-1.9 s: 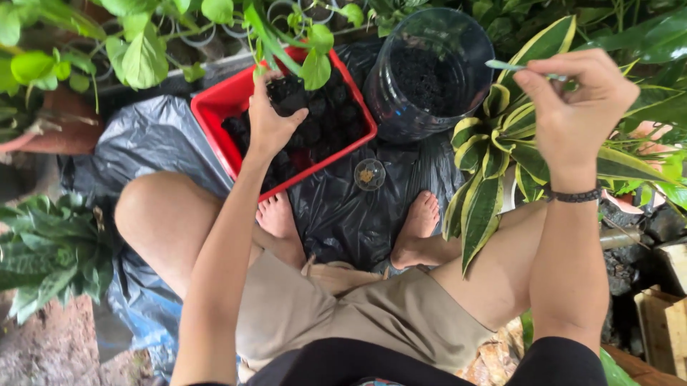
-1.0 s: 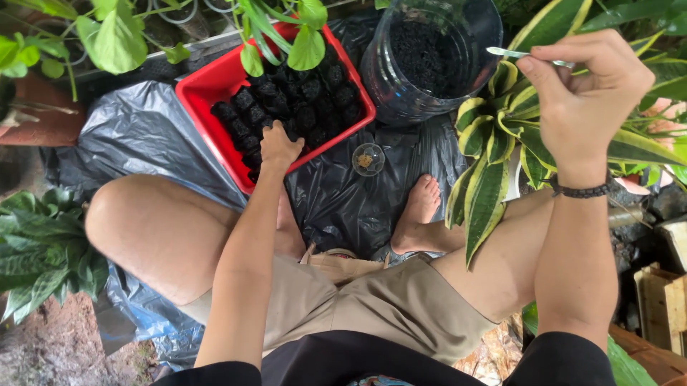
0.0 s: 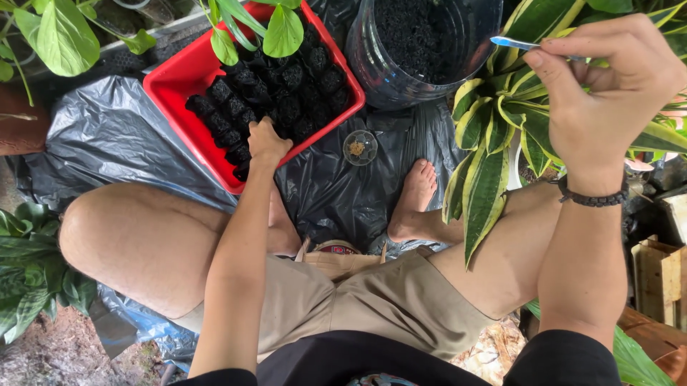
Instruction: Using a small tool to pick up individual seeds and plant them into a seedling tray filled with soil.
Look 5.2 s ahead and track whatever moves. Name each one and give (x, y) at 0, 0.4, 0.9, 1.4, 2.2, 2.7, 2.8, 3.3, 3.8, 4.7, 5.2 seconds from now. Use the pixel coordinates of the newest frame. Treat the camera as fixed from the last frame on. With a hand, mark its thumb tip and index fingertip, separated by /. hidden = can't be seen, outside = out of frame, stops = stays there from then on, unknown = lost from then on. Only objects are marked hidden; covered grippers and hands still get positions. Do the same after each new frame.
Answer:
black soil-filled seedling bag: (273, 127) (273, 127) (269, 127) (269, 129) (262, 138) stops
black soil-filled seedling bag: (219, 91) (219, 91) (219, 91) (219, 91) (217, 87) (212, 90) (214, 91) (211, 90) (211, 74) (461, 132) (429, 105)
left hand: (286, 145)/(272, 126) (279, 142)/(276, 133) (280, 141)/(273, 135) (282, 142)/(273, 129) (211, 89)/(204, 83) (200, 85)/(192, 80) (201, 84)/(198, 83) (192, 75)/(191, 77) (178, 64)/(180, 69) (461, 90)/(456, 107) (432, 151)/(442, 75)
right hand: (531, 43)/(551, 48) (530, 45)/(548, 49) (534, 45)/(556, 46) (537, 43)/(557, 47) (524, 48)/(545, 49) (530, 40)/(552, 38) (531, 41)/(555, 40) (529, 43)/(549, 41) (520, 56)/(531, 49) (467, 172)/(510, 86) (435, 137)/(478, 73)

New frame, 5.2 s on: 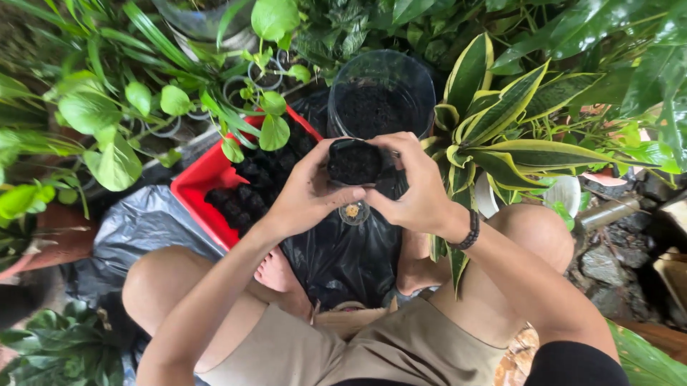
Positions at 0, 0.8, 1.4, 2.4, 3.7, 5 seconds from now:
thin metal seed tool: hidden hidden hidden (370, 191) (363, 199) (366, 215)
black soil-filled seedling bag: (355, 164) (343, 195) (336, 185) (345, 195) (343, 197) (343, 204)
left hand: (364, 194)/(357, 144) (347, 217)/(353, 174) (346, 211)/(346, 153) (349, 220)/(349, 170) (346, 216)/(346, 168) (346, 219)/(348, 173)
right hand: (363, 184)/(373, 139) (359, 175)/(355, 174) (402, 178)/(387, 176) (365, 196)/(363, 187) (360, 206)/(353, 202) (361, 212)/(351, 212)

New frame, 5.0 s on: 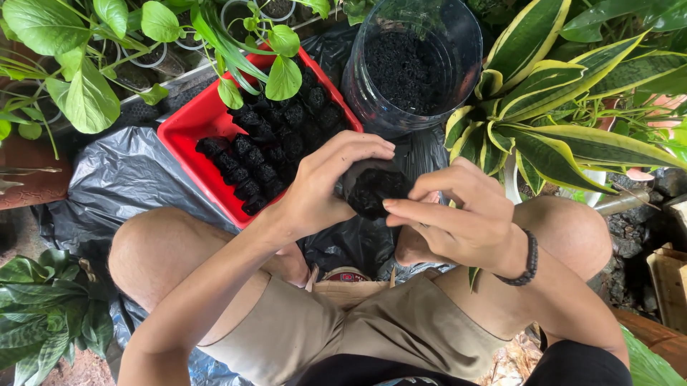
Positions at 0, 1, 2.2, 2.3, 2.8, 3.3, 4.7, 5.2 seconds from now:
thin metal seed tool: (406, 209) (440, 175) (454, 157) (449, 160) (456, 152) (443, 172) hidden hidden
black soil-filled seedling bag: (375, 189) (372, 186) (366, 173) (365, 173) (365, 170) (366, 174) (355, 144) (305, 141)
left hand: (373, 204)/(387, 154) (365, 205)/(385, 149) (366, 193)/(376, 139) (368, 191)/(377, 138) (364, 193)/(375, 137) (366, 193)/(375, 137) (361, 189)/(365, 116) (325, 181)/(315, 109)
right hand: (397, 203)/(389, 206) (429, 182)/(440, 167) (452, 164)/(456, 152) (447, 166)/(452, 154) (451, 158)/(456, 148) (436, 176)/(449, 171) (348, 183)/(384, 161) (357, 189)/(383, 156)

